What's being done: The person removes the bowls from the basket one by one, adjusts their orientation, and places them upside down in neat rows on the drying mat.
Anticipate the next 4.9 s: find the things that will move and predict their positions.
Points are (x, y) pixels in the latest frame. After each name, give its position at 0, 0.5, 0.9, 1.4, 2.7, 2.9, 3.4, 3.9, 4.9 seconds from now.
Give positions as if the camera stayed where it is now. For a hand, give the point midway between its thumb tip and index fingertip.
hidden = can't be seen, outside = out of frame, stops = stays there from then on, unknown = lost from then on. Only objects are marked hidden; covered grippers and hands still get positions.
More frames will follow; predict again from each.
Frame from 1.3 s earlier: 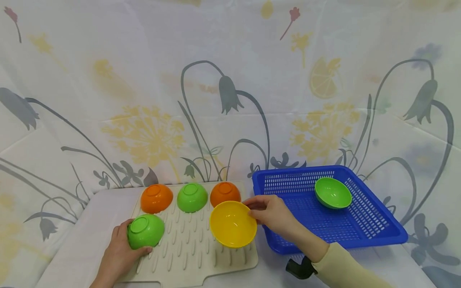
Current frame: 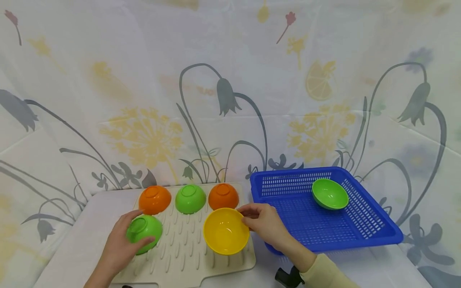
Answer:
yellow plastic bowl: (226, 231) (226, 231) (226, 231) (226, 232) (227, 228) (224, 227) (222, 223) (223, 221) (225, 221)
left hand: (154, 223) (191, 225) (215, 227) (218, 228) (218, 229) (215, 228) (213, 224) (216, 226) (218, 225)

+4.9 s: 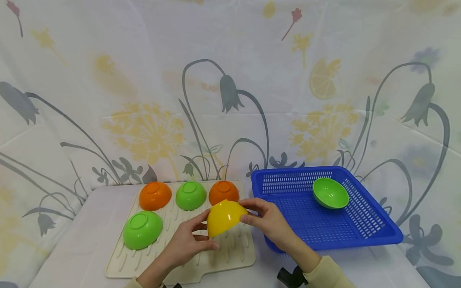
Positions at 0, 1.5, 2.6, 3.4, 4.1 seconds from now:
yellow plastic bowl: (226, 218) (208, 231) (193, 229) stops
left hand: (219, 222) (207, 228) (194, 224) (189, 224) (189, 224)
right hand: (241, 209) (219, 227) (205, 224) stops

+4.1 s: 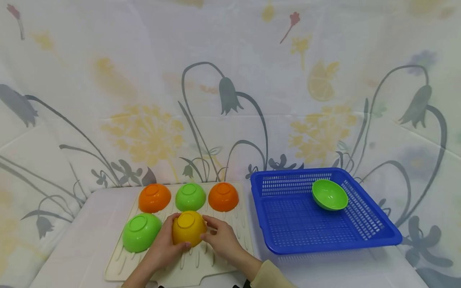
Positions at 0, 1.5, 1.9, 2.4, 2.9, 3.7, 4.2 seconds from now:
green plastic bowl: (330, 195) (330, 195) (330, 195) (330, 195) (329, 196) (321, 207) (319, 203)
right hand: (203, 224) (308, 162) (336, 172) (335, 183) (333, 184) (329, 195) (330, 193)

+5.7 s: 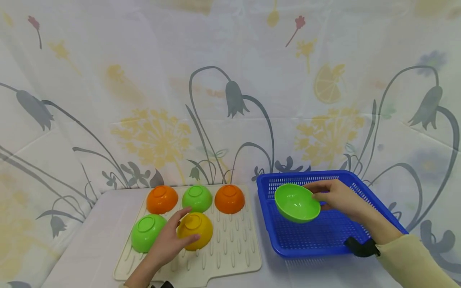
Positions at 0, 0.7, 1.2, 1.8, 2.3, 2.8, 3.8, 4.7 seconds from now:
green plastic bowl: (297, 203) (260, 217) (240, 221) (236, 223) stops
left hand: (199, 219) (219, 218) (227, 222) (227, 222) (225, 221) (226, 222) (222, 223) (228, 229)
right hand: (307, 191) (273, 205) (256, 208) (253, 210) (253, 210) (255, 211) (250, 215) (252, 211)

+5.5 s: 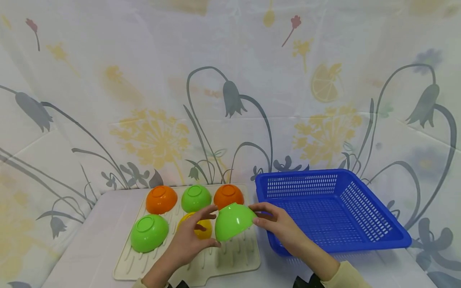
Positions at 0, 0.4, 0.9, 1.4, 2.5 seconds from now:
green plastic bowl: (234, 222) (234, 221) (234, 221) (232, 223) (231, 231)
left hand: (222, 222) (222, 224) (222, 224) (225, 225) (228, 230)
right hand: (252, 212) (253, 214) (251, 215) (246, 220) (240, 228)

